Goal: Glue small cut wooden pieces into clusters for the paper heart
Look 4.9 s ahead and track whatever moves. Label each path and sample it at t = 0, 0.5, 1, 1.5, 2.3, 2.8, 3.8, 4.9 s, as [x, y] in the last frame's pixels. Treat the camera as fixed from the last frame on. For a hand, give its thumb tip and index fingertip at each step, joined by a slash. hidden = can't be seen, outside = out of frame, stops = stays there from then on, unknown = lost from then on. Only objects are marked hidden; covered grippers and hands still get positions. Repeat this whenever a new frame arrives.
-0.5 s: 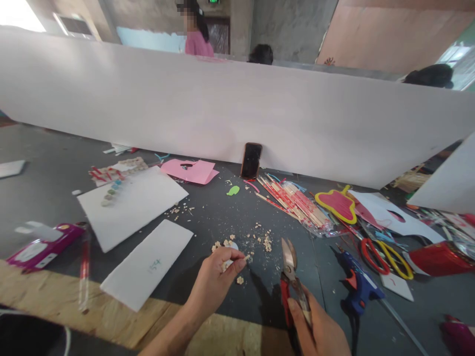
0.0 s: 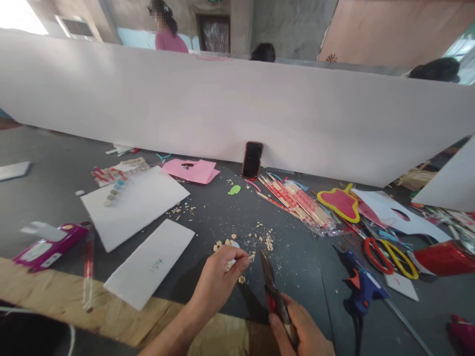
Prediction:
red-handled pruning shears: [285, 288] [274, 293] [263, 298] [259, 304] [272, 294] [274, 298] [277, 301] [278, 299]
short wooden stick: [239, 260] [241, 265] [232, 261] [227, 267] [228, 273] [234, 278] [238, 281] [241, 280]
left hand: [247, 256]/[248, 264] [249, 261]/[250, 270] [240, 254]/[240, 267] [239, 259]/[239, 272] [245, 266]/[245, 278] [249, 268]/[249, 286] [257, 280]/[256, 299] [254, 275]/[256, 293]

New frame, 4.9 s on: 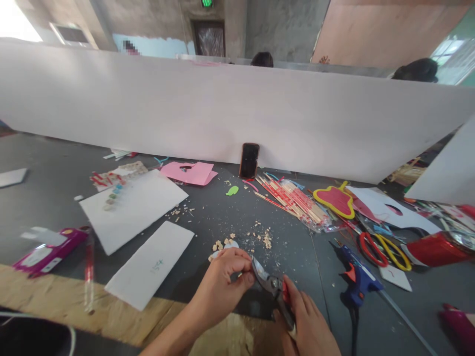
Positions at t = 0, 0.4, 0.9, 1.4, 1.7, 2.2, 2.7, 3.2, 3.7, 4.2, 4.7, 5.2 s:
red-handled pruning shears: [278, 295] [277, 296] [277, 293] [277, 297] [277, 294] [277, 296] [272, 292] [276, 294] [275, 296] [275, 290] [282, 290] [300, 284]
left hand: [253, 270]/[255, 287] [254, 272]/[253, 288] [252, 268]/[254, 283] [252, 276]/[256, 290] [252, 269]/[255, 277] [253, 271]/[249, 291] [251, 267]/[250, 284] [252, 267]/[250, 288] [254, 269]/[255, 289] [251, 264]/[255, 272] [214, 290]/[223, 279] [211, 291]/[218, 281]
right hand: [284, 314]/[281, 278] [289, 320]/[280, 286] [287, 317]/[282, 279] [288, 330]/[279, 285] [283, 314]/[278, 282] [284, 322]/[279, 279] [283, 321]/[274, 283] [282, 316]/[278, 277] [282, 316]/[275, 283] [280, 310]/[275, 280] [281, 303]/[284, 277] [287, 294]/[288, 278]

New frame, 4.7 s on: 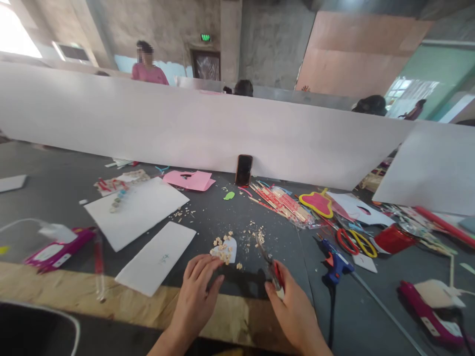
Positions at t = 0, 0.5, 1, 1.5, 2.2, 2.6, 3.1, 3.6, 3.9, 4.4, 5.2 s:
red-handled pruning shears: [273, 271] [287, 261] [289, 258] [289, 261] [272, 259] [271, 265] stops
short wooden stick: hidden hidden hidden hidden [247, 242] [244, 247] [241, 254] stops
left hand: [217, 272]/[224, 263] [215, 273]/[220, 265] [214, 274]/[220, 267] [217, 275]/[223, 268] [252, 237]/[256, 237] [248, 238]/[253, 246] [253, 244]/[252, 260] [253, 246]/[256, 254] [251, 246]/[254, 257] [251, 247]/[255, 257] [251, 246]/[250, 261]
right hand: [272, 279]/[274, 262] [277, 272]/[278, 262] [280, 270]/[278, 263] [282, 273]/[281, 260] [273, 269]/[272, 251] [272, 277]/[271, 250] [273, 281]/[269, 254] [275, 279]/[271, 254] [275, 284]/[275, 252] [277, 278]/[273, 254] [275, 278]/[273, 251]

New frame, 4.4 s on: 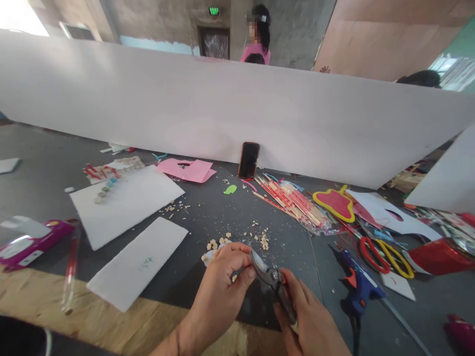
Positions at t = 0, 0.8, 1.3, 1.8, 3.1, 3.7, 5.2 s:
red-handled pruning shears: [277, 287] [276, 283] [275, 289] [275, 284] [292, 274] [301, 287] [339, 290]
left hand: [251, 264]/[256, 279] [252, 263]/[249, 285] [258, 271]/[256, 290] [251, 263]/[252, 285] [249, 265]/[251, 274] [250, 238]/[256, 239] unknown
right hand: [283, 303]/[280, 270] [282, 303]/[280, 266] [282, 309]/[278, 279] [280, 306]/[277, 273] [296, 292]/[298, 267] [323, 254]/[323, 245] [351, 301]/[338, 298]

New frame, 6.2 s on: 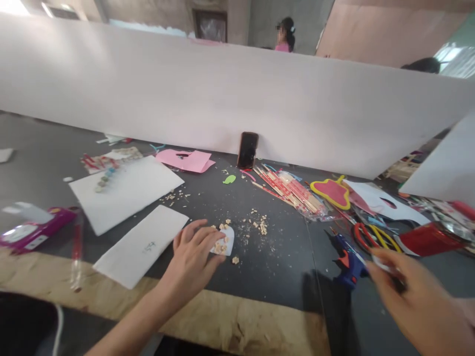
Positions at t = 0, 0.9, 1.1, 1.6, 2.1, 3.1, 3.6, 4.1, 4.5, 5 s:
red-handled pruning shears: [389, 271] [408, 298] stops
pile of cut wooden bits: [261, 225] [258, 229] [260, 231] [264, 236] [261, 244] [262, 252] [267, 255] stops
left hand: [218, 252]/[226, 239] [209, 258]/[222, 238] [214, 267]/[227, 251] [226, 261]/[234, 255] [233, 255]/[236, 262] [212, 219]/[217, 220] [216, 249]/[227, 236] [194, 275]/[200, 253] [197, 278]/[202, 257] [196, 278]/[204, 258]
right hand: [343, 261]/[343, 248] [253, 226]/[251, 217] [246, 218]/[244, 209] [272, 228]/[260, 226] [271, 242]/[256, 239] [266, 254]/[259, 251] [274, 241]/[273, 248] [298, 207]/[299, 209] [300, 201]/[298, 197] [268, 197]/[267, 194]

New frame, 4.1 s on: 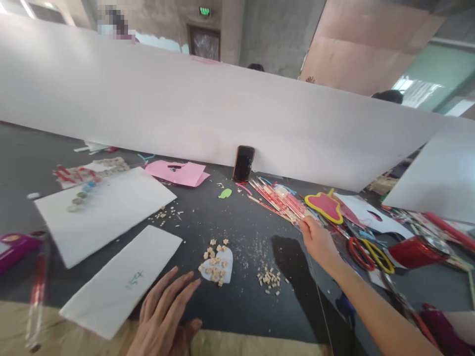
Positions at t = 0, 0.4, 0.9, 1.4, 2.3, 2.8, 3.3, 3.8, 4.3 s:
green paper scrap: [226, 194] [226, 194] [226, 194] [226, 194] [223, 193] [263, 209] [286, 248] [308, 277] [297, 302]
pile of cut wooden bits: [269, 278] [269, 278] [269, 278] [269, 278] [269, 278] [269, 278] [272, 281] [281, 290] [268, 283]
left hand: [191, 310]/[199, 282] [194, 313]/[200, 286] [194, 313]/[202, 288] [191, 313]/[201, 293] [185, 311]/[199, 294] [186, 310]/[202, 292] [261, 298]/[267, 280] [285, 297]/[284, 277] [272, 268]/[273, 270]
right hand: [297, 224]/[299, 225] [298, 217]/[296, 211] [266, 212]/[264, 208] [268, 206]/[269, 199] [221, 199]/[220, 192] [261, 211]/[261, 205] [279, 245]/[279, 239] [314, 274]/[307, 275] [302, 294]/[295, 296]

